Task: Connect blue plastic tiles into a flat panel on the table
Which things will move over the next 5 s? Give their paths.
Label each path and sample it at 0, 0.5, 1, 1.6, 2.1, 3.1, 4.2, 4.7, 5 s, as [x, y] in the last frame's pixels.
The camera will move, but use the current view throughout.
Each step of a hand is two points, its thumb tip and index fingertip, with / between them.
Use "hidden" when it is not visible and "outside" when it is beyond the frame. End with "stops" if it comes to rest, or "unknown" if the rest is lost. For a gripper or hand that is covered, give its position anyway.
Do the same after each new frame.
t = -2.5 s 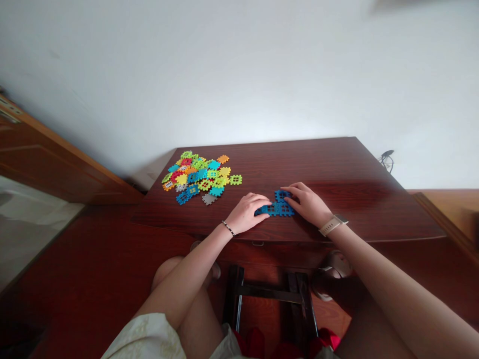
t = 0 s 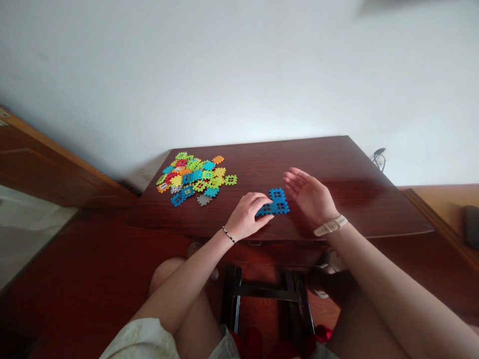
blue plastic tile: [187, 191] [187, 191] [187, 191] [187, 191] [176, 189] [156, 185] [229, 194] [241, 199] [243, 200]
left hand: [272, 216]/[273, 205] [308, 233]/[299, 222] [296, 226]/[296, 223] [269, 216]/[274, 212] [200, 192]/[199, 185] [143, 181]/[155, 180] [232, 192]/[231, 188] [243, 198]/[244, 192] [246, 200]/[249, 192]
right hand: [301, 174]/[294, 171] [295, 177]/[294, 174] [297, 177]/[296, 175] [273, 191]/[271, 190] [289, 203]/[285, 191] [288, 203]/[284, 190] [285, 203]/[283, 191] [272, 208]/[271, 189] [272, 209]/[270, 189]

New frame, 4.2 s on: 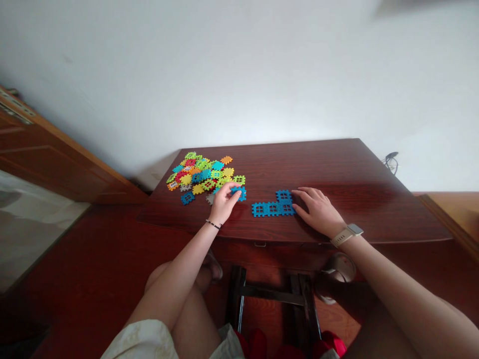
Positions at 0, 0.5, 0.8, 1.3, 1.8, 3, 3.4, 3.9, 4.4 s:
blue plastic tile: [238, 193] [250, 198] [252, 200] [258, 200] [260, 199] [271, 197] stops
left hand: [241, 192]/[239, 188] [252, 198]/[253, 192] [255, 200]/[257, 192] [257, 203]/[262, 191] [254, 203]/[263, 190] [267, 199]/[270, 192] stops
right hand: [294, 204]/[291, 192] [281, 209]/[280, 190] [280, 210]/[279, 190] [280, 211]/[278, 190] [282, 218]/[282, 187] stops

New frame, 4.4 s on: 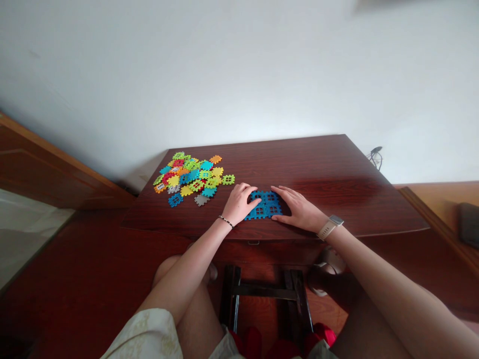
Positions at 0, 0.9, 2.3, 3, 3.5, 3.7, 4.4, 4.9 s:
left hand: [260, 199]/[259, 189] [259, 220]/[262, 199] [259, 218]/[265, 202] [260, 218]/[266, 202] [260, 217]/[267, 203] [260, 217]/[267, 202] [255, 217]/[258, 201] [255, 216]/[259, 206]

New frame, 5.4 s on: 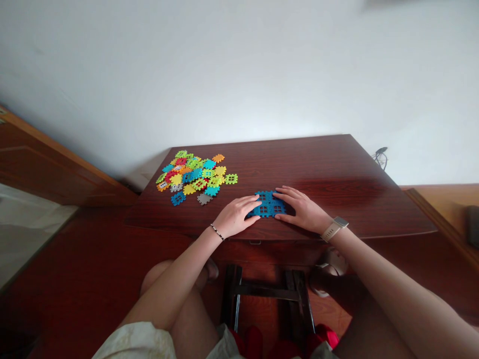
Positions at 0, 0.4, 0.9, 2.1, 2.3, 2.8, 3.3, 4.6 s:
blue plastic tile: [178, 198] [178, 198] [178, 198] [179, 194] [177, 196] [179, 195] [190, 181] [244, 194]
left hand: [259, 217]/[263, 205] [259, 217]/[263, 208] [259, 217]/[266, 209] [183, 195]/[174, 185] [182, 195]/[174, 186] [183, 198]/[178, 190] [185, 180]/[193, 180] [245, 193]/[243, 187]

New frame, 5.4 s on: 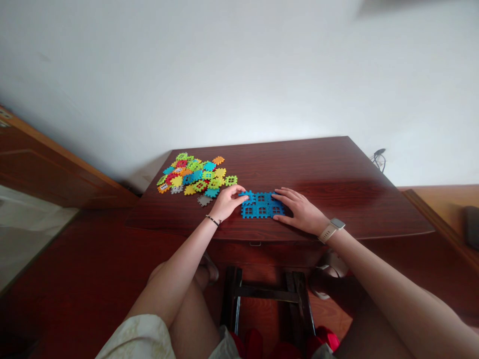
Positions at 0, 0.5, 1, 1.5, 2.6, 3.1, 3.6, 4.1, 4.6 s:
blue plastic tile: [188, 181] [188, 181] [188, 181] [188, 181] [188, 181] [188, 181] [189, 179] [189, 181] [206, 172]
left hand: [249, 198]/[245, 194] [250, 199]/[247, 195] [249, 199]/[247, 196] [249, 199]/[247, 196] [249, 198]/[250, 195] [249, 199]/[251, 194] [194, 180]/[190, 178] [194, 181]/[194, 181] [199, 174]/[201, 175]

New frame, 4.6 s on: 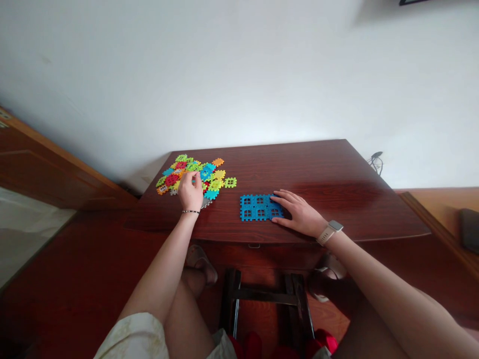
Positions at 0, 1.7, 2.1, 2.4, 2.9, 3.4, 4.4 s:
blue plastic tile: [205, 174] hidden outside outside hidden hidden hidden
left hand: [198, 176]/[201, 177] [265, 216]/[267, 206] [266, 216]/[267, 206] [265, 216]/[265, 202] [253, 222]/[258, 204] stops

